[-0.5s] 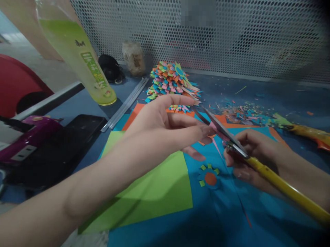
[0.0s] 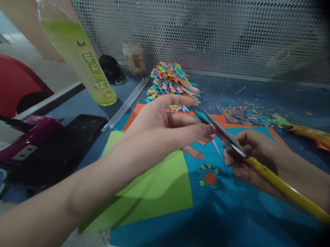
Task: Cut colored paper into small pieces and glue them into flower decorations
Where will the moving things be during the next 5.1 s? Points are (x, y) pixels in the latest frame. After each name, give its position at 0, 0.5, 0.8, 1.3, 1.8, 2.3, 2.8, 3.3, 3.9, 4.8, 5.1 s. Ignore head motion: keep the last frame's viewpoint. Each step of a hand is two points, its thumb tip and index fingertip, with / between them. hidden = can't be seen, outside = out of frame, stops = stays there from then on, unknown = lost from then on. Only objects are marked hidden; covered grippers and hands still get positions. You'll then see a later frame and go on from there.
scissors with yellow and red handles: (240, 152) (242, 152) (242, 152) (243, 152) (255, 142) (269, 131) (285, 119) (281, 120) (280, 120) (277, 122) (278, 122)
small pink paper strip: (217, 131) (218, 133) (217, 132) (219, 133) (207, 110) (236, 147) (230, 150) (229, 150) (231, 151) stops
left hand: (212, 129)/(196, 104) (211, 129)/(197, 103) (214, 131)/(198, 104) (214, 131)/(199, 102) (205, 114)/(186, 88) (235, 147)/(208, 120) (233, 150)/(211, 125) (228, 144)/(212, 122) (227, 150)/(213, 121) (231, 151)/(213, 121) (226, 150)/(215, 122)

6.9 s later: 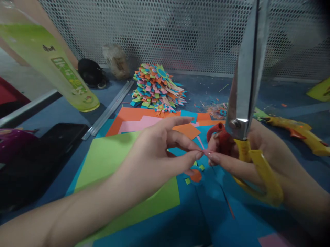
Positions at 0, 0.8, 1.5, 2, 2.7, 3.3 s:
scissors with yellow and red handles: (238, 126) (236, 123) (229, 141) (230, 143) (230, 147) (231, 151)
small pink paper strip: (205, 152) (208, 139) (194, 122) (189, 123) (192, 133) (194, 137)
left hand: (204, 154)/(194, 120) (196, 140)/(189, 108) (183, 124)/(174, 89) (184, 124)/(175, 93) (187, 135)/(166, 90) (183, 136)/(163, 93)
right hand: (206, 159)/(228, 141) (210, 150)/(226, 140) (219, 160)/(216, 142) (223, 164)/(222, 143) (223, 167)/(222, 148) (223, 167)/(222, 147)

